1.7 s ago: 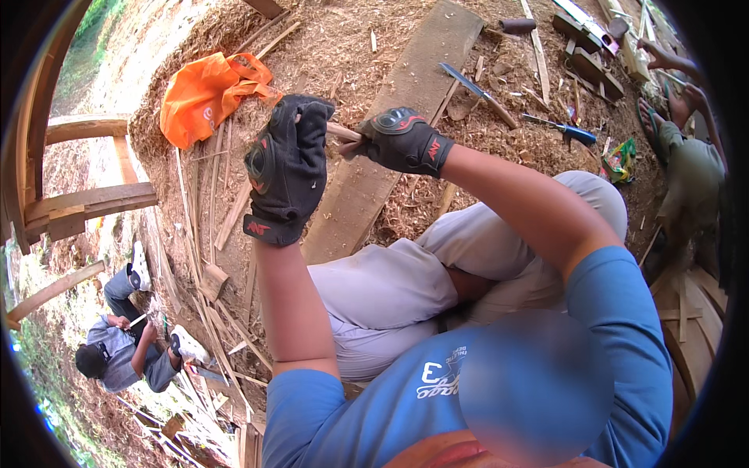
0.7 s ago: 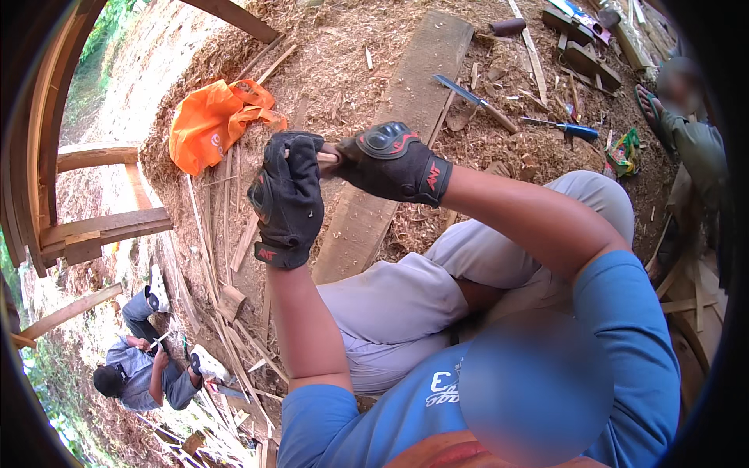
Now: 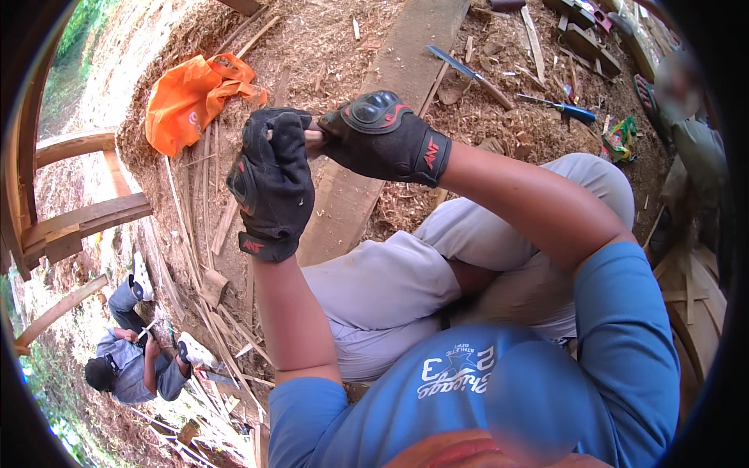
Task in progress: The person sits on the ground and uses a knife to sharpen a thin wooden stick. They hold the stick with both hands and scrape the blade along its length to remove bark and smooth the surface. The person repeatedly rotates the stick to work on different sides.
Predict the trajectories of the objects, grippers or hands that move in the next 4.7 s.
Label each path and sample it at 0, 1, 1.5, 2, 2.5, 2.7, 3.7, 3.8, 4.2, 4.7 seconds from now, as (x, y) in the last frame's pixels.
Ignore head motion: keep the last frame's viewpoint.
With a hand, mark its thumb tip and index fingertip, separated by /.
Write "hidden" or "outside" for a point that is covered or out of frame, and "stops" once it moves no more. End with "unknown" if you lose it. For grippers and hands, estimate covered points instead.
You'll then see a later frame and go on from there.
thin wooden stick: (314, 136) (329, 137) (314, 138) (333, 131) (303, 141) (298, 143) (291, 146) (318, 138) (316, 142) (311, 147)
folded brown sandpaper: (316, 142) (333, 135) (320, 134) (343, 136) (316, 135) (310, 132) (301, 139) (344, 148) (331, 147) (329, 138)
left hand: (293, 120)/(299, 124) (302, 118)/(305, 120) (297, 117)/(305, 122) (298, 114)/(300, 116) (296, 116)/(300, 120) (271, 125)/(282, 130) (272, 127)/(279, 129) (276, 119)/(284, 122) (281, 122)/(285, 127) (285, 123)/(290, 125)
right hand: (330, 154)/(329, 142) (332, 153)/(334, 141) (324, 151)/(320, 132) (338, 149)/(338, 139) (334, 150)/(332, 147) (314, 147)/(307, 144) (311, 152)/(312, 151) (332, 147)/(334, 147) stops

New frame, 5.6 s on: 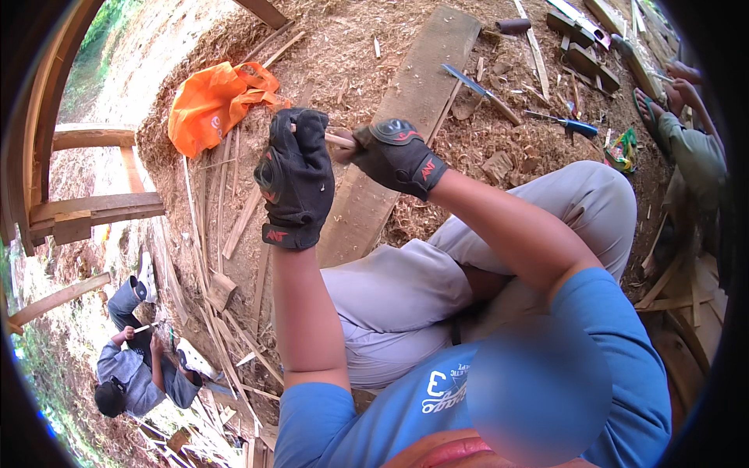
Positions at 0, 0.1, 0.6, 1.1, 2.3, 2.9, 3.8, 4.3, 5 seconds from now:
folded brown sandpaper: (343, 146) (343, 146) (341, 143) (366, 157) hidden (348, 145) hidden hidden hidden
left hand: (309, 116)/(315, 123) (308, 119)/(309, 125) (308, 115)/(312, 122) (317, 114)/(317, 121) (317, 124)/(320, 129) (326, 128)/(324, 130) (344, 123)/(340, 121) (338, 125)/(334, 125) (336, 122)/(332, 121)
right hand: (347, 154)/(353, 152) (327, 157)/(338, 147) (348, 154)/(353, 150) (359, 155)/(357, 152) (333, 161)/(342, 156) (343, 159)/(353, 157) (350, 155)/(353, 153) stops

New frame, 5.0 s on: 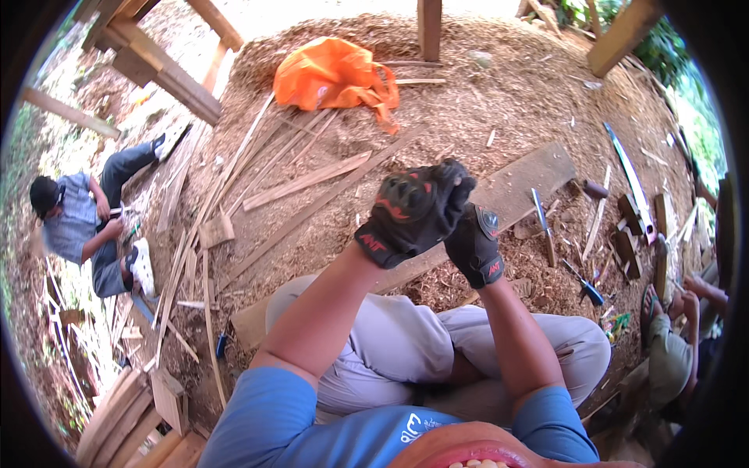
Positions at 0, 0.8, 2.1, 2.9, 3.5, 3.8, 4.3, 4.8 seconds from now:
thin wooden stick: (462, 199) (467, 211) (414, 171) (498, 153) (495, 153) (501, 179) (508, 184) (495, 189)
folded brown sandpaper: hidden (444, 221) (445, 186) (531, 148) (475, 171) (527, 154) (537, 165) (508, 172)
left hand: (468, 187)/(463, 183) (460, 182)/(453, 183) (376, 133)/(383, 141) (410, 144)/(424, 137) (449, 199)/(451, 201) (458, 207)/(451, 205) (460, 201)/(444, 204) (461, 204)/(443, 206)
right hand: (435, 212)/(436, 206) (436, 218)/(435, 218) (444, 192)/(446, 197) (524, 165)/(517, 152) (476, 180)/(465, 172) (530, 165)/(514, 152) (529, 171)/(519, 160) (502, 180)/(498, 166)

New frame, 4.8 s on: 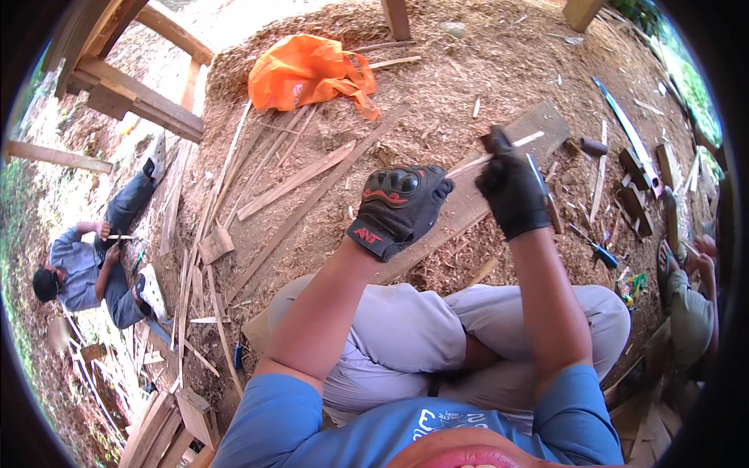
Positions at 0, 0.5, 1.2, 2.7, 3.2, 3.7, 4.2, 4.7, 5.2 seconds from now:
folded brown sandpaper: (494, 140) (448, 156) (456, 150) (490, 142) (456, 149) (454, 154) (486, 144) (440, 153) (496, 135)
left hand: (446, 182)/(430, 187) (446, 181)/(429, 186) (438, 177)/(428, 175) (441, 177)/(427, 178) (432, 178)/(419, 182) (437, 176)/(425, 177) (439, 175)/(422, 181) (430, 180)/(411, 188) (419, 174)/(406, 181)
right hand: (489, 149)/(483, 135) (471, 153)/(459, 143) (462, 148)/(452, 147) (489, 146)/(478, 141) (481, 146)/(465, 143) (470, 151)/(458, 142) (474, 150)/(465, 143) (448, 156)/(435, 150) (489, 143)/(478, 137)

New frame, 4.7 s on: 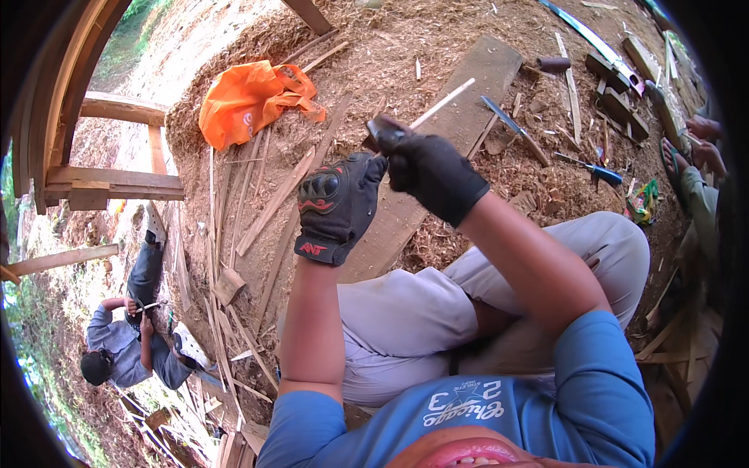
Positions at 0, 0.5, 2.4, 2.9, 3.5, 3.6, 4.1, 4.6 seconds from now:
thin wooden stick: (414, 125) (411, 124) (438, 111) (410, 120) (393, 114) (401, 114) (425, 112) (426, 108)
folded brown sandpaper: (383, 132) (435, 92) (411, 113) (439, 87) (462, 61) (456, 66) (383, 126) (379, 127)
left hand: (376, 165)/(365, 177) (363, 163)/(358, 173) (369, 166)/(372, 162) (345, 165)/(344, 171) (317, 166)/(329, 165) (330, 165)/(342, 165) (377, 153)/(388, 169) (377, 154)/(384, 169)
right hand: (391, 133)/(379, 131) (432, 102)/(420, 100) (404, 126)/(397, 129) (446, 90)/(438, 96) (472, 65)/(452, 66) (457, 76)/(439, 77) (386, 130)/(377, 151) (381, 133)/(374, 137)

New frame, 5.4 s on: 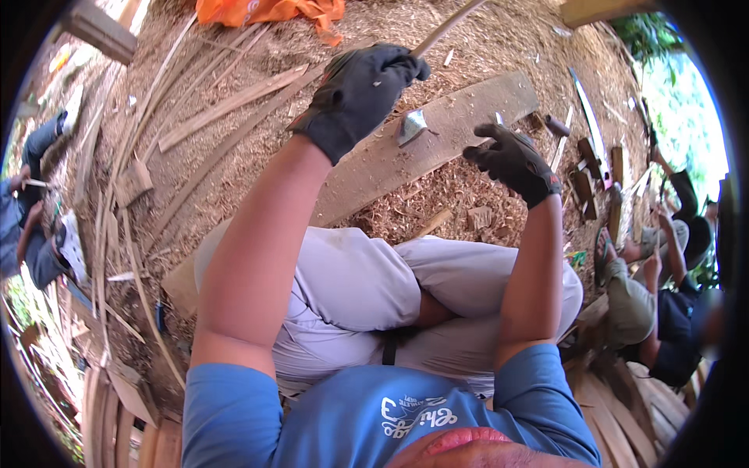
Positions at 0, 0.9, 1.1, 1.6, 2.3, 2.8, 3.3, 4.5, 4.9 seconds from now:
thin wooden stick: (448, 23) outside outside (478, 42) (464, 46) (457, 44) (457, 30) (453, 49) (439, 34)
thin wooden stick: (461, 144) (461, 144) (483, 148) (496, 54) (477, 53) (473, 50) (480, 39) (462, 54) (453, 40)
left hand: (414, 61)/(422, 68) (416, 60)/(439, 51) (441, 73)/(462, 66) (460, 125)/(458, 124) (442, 129)/(441, 130) (427, 133)/(429, 131) (421, 125)/(425, 122) (426, 135)/(420, 129) (441, 120)/(434, 116)
right hand: (469, 154)/(483, 140) (456, 151)/(456, 150) (495, 150)/(494, 151) (502, 61)/(489, 67) (479, 65)/(469, 67) (469, 59)/(463, 62) (471, 58)/(469, 60) (457, 65)/(452, 67) (448, 72)/(449, 71)

